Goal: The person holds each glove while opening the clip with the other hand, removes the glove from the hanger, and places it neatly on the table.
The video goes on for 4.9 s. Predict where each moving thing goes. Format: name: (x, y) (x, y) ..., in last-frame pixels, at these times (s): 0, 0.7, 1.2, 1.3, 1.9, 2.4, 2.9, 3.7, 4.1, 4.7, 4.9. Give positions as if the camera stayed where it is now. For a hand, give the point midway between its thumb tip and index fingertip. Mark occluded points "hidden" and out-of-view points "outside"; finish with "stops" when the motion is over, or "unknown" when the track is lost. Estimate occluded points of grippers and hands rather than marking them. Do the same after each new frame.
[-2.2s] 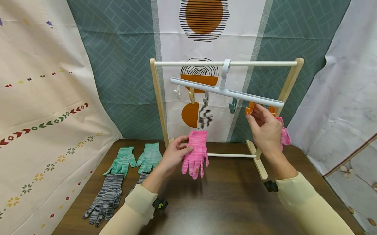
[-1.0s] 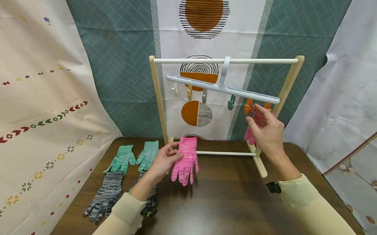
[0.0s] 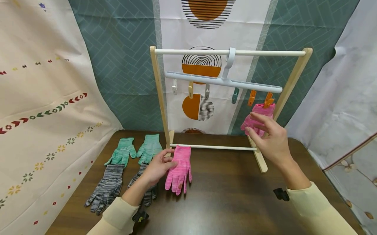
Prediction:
pink knit glove with a stain: (180, 168) (179, 182) (180, 185) (180, 186) (182, 192) stops
left hand: (175, 157) (173, 169) (170, 172) (169, 173) (168, 170) (168, 164) (170, 160) (181, 156) (191, 151) (203, 148) (209, 145)
right hand: (248, 123) (252, 131) (258, 134) (258, 134) (264, 134) (273, 130) (281, 120) (276, 109) (270, 107) stops

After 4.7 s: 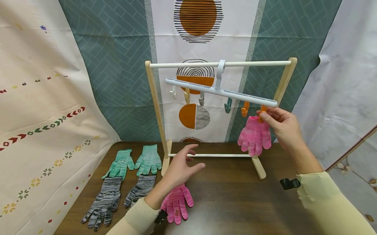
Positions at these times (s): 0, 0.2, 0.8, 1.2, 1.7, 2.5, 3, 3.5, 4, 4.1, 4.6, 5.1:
pink knit glove: (254, 135) (254, 135) (254, 135) (254, 141) (253, 141) (251, 140) (250, 139) (247, 140) (245, 141) (243, 142) (237, 144) (229, 150)
left hand: (200, 155) (205, 152) (226, 137) (241, 129) (244, 130) (244, 133) (243, 132) (241, 132) (239, 134) (239, 134) (232, 137) (224, 142)

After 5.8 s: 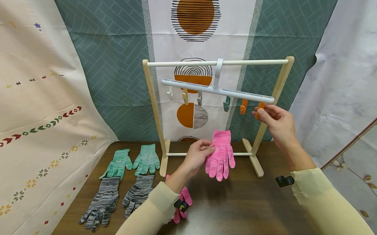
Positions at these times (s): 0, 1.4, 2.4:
pink knit glove: (220, 154) (210, 172) (207, 185)
left hand: (213, 147) (204, 163) (200, 178)
right hand: (259, 108) (261, 118) (259, 140)

